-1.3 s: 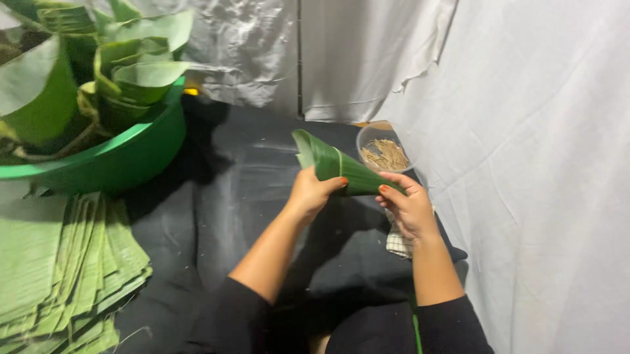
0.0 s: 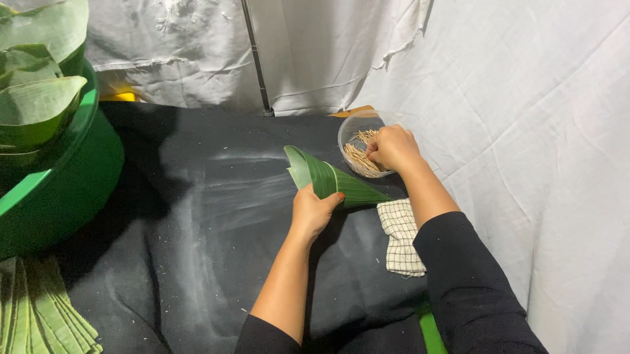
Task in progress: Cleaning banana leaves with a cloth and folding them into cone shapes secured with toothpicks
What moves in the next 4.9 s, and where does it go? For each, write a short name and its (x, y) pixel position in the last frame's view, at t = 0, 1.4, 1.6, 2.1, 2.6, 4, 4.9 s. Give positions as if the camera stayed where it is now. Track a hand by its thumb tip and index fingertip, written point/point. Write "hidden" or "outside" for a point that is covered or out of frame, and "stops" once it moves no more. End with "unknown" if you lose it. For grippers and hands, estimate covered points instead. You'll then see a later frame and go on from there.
rolled banana leaf cone: (331, 181) (321, 180) (321, 181) (319, 181) (317, 179) (325, 182) (336, 156)
left hand: (343, 198)/(335, 192) (337, 199)/(330, 194) (337, 200)/(331, 195) (337, 201)/(329, 195) (334, 195)/(326, 194) (339, 204)/(330, 190) (362, 217)/(340, 180)
right hand: (374, 157)/(372, 158) (346, 207)/(361, 198) (346, 208)/(362, 198) (343, 205)/(361, 200) (343, 201)/(357, 212) (368, 185)/(380, 188) (360, 207)/(371, 177)

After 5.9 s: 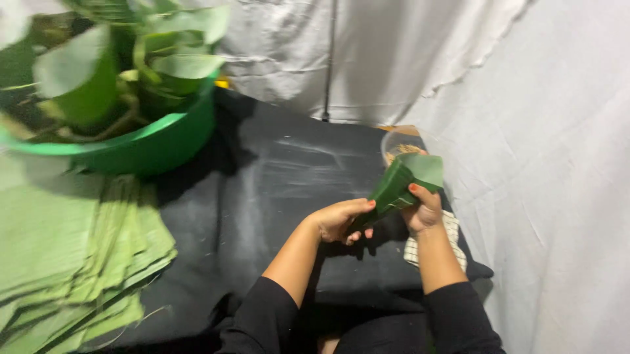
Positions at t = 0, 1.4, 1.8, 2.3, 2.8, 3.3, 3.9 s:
rolled banana leaf cone: (399, 187) (21, 7) (86, 95) (58, 105) stops
rectangular banana leaf sheet: (39, 231) (39, 231) (39, 231) (39, 231) (39, 231) (33, 239) (31, 245)
left hand: (374, 201)/(370, 206) (34, 47)/(57, 43) (58, 79)/(63, 70) (37, 109)/(48, 96) outside outside outside
right hand: (407, 186)/(422, 152) outside (130, 59)/outside (114, 90)/(105, 49) (90, 199)/(81, 177) (136, 237)/(126, 222) (142, 239)/(146, 216)

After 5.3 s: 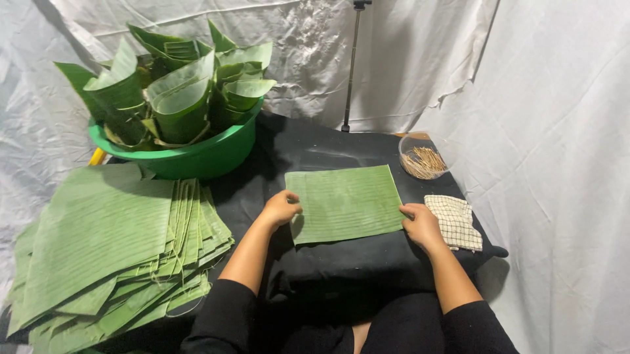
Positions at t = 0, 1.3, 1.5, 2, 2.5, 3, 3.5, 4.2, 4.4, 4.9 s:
white checkered cloth: (453, 222) (336, 202) (335, 201) (383, 196) (352, 184) (372, 177) (377, 171) (381, 178) (387, 178) (358, 206)
right hand: (404, 223)/(399, 208) (318, 214)/(316, 192) (318, 212)/(314, 197) (369, 199)/(366, 186) (339, 187)/(333, 175) (358, 180)/(357, 166) (367, 172)/(362, 159) (367, 181)/(368, 165) (379, 179)/(373, 166) (342, 215)/(339, 195)

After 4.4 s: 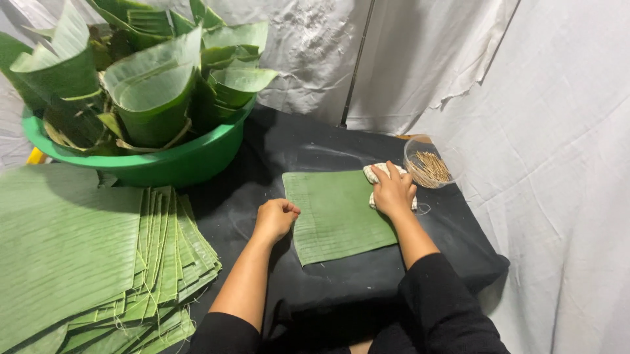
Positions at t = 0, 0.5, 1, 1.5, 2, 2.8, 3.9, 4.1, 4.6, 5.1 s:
white checkered cloth: (390, 187) (361, 219) (409, 220) (353, 225) (414, 223) (397, 225) (354, 230) (354, 230) (365, 226) (299, 238)
left hand: (294, 218)/(297, 216) (294, 216)/(297, 213) (295, 217)/(297, 213) (294, 217)/(297, 213) (293, 217)/(296, 213) (293, 216)/(297, 213) (294, 217)/(296, 215) (307, 215)/(305, 204) (393, 243)/(382, 221) (326, 243)/(316, 224)
right hand: (379, 185)/(372, 171) (341, 227)/(336, 203) (394, 222)/(390, 202) (334, 231)/(328, 210) (396, 225)/(392, 206) (380, 225)/(375, 208) (401, 220)/(397, 204) (395, 218)/(391, 202) stops

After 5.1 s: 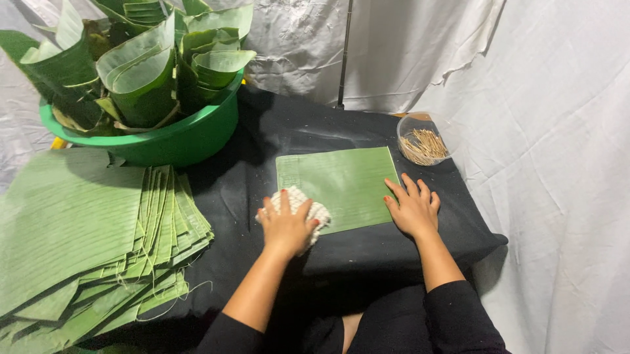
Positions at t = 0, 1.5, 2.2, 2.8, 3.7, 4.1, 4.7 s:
white checkered cloth: (293, 215) (343, 182) (290, 160) (327, 162) (358, 190) (293, 197) (348, 182)
left hand: (319, 220)/(311, 203) (371, 194)/(363, 171) (311, 163)/(304, 157) (349, 172)/(342, 158) (380, 209)/(371, 190) (318, 209)/(307, 194) (372, 196)/(363, 179)

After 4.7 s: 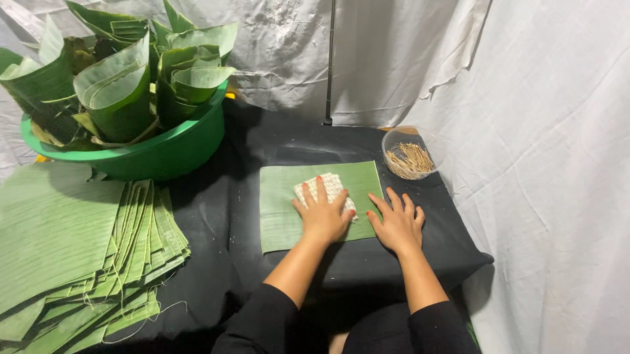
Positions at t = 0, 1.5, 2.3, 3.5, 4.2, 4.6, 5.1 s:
white checkered cloth: (325, 199) (194, 211) (194, 211) (194, 211) (194, 211) (194, 211) (203, 207)
left hand: (353, 212)/(345, 194) (274, 270)/(275, 233) (268, 233)/(272, 231) (229, 201)/(235, 199) (260, 167)/(264, 164) (263, 170)/(263, 162) (227, 232)/(224, 199)
right hand: (371, 212)/(372, 197) (383, 208)/(381, 197) (371, 241)/(375, 216) (387, 222)/(383, 216) (381, 175)/(383, 175) (384, 184)/(379, 173) (373, 214)/(372, 202)

